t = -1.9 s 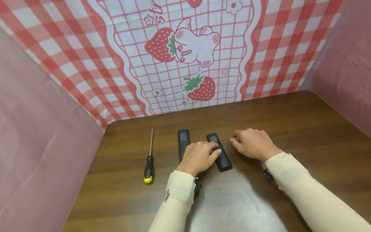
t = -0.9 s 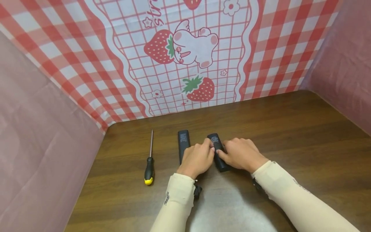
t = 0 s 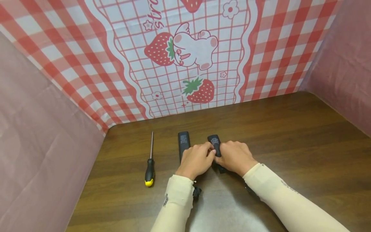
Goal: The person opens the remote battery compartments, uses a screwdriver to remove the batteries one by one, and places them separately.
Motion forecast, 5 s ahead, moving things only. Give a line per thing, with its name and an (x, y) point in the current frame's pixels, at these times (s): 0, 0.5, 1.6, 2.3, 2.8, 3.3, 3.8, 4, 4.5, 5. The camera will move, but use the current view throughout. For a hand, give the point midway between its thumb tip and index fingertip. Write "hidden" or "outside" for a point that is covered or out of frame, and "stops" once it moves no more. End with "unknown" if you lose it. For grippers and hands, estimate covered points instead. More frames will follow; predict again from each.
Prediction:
black remote control: (217, 153) (217, 153) (219, 146) (218, 143) (214, 143) stops
left hand: (217, 149) (217, 149) (215, 145) (215, 136) (215, 137) (214, 135) stops
right hand: (222, 156) (221, 156) (224, 149) (223, 145) (219, 147) (216, 147) (218, 147) (217, 146) (217, 146) (217, 143)

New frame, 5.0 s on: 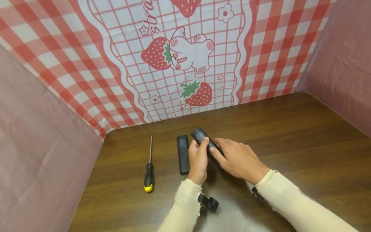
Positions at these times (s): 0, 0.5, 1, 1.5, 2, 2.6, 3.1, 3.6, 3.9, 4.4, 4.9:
left hand: (211, 137) (206, 135) (206, 134) (207, 135) (208, 135) (206, 135) (204, 134) stops
right hand: (216, 145) (214, 145) (212, 145) (210, 142) (208, 144) (207, 142) (205, 142) stops

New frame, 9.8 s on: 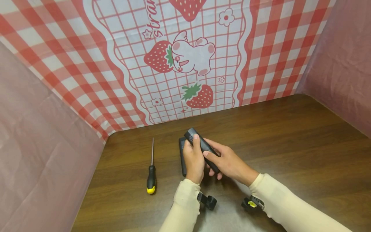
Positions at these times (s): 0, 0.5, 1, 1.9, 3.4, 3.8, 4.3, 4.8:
right hand: (205, 145) (208, 150) (210, 154) stops

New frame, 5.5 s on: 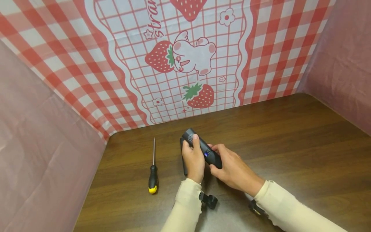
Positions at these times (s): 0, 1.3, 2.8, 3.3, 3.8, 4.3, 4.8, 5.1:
black battery cover: (216, 160) (218, 163) (221, 164) (224, 161) (227, 159) (230, 156) (236, 155) (239, 155)
right hand: (215, 156) (218, 160) (219, 160) (222, 157) (226, 154) (230, 152) (236, 151) (239, 151)

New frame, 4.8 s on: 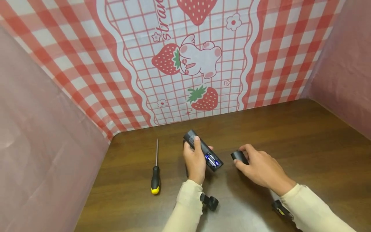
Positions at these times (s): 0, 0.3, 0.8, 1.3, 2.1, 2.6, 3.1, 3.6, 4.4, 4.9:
black battery cover: (240, 159) (243, 158) (249, 157) (253, 157) (256, 156) (260, 156) (262, 156) (263, 157) (261, 164) (261, 164)
right hand: (240, 154) (243, 154) (249, 153) (252, 153) (255, 154) (259, 153) (262, 153) stops

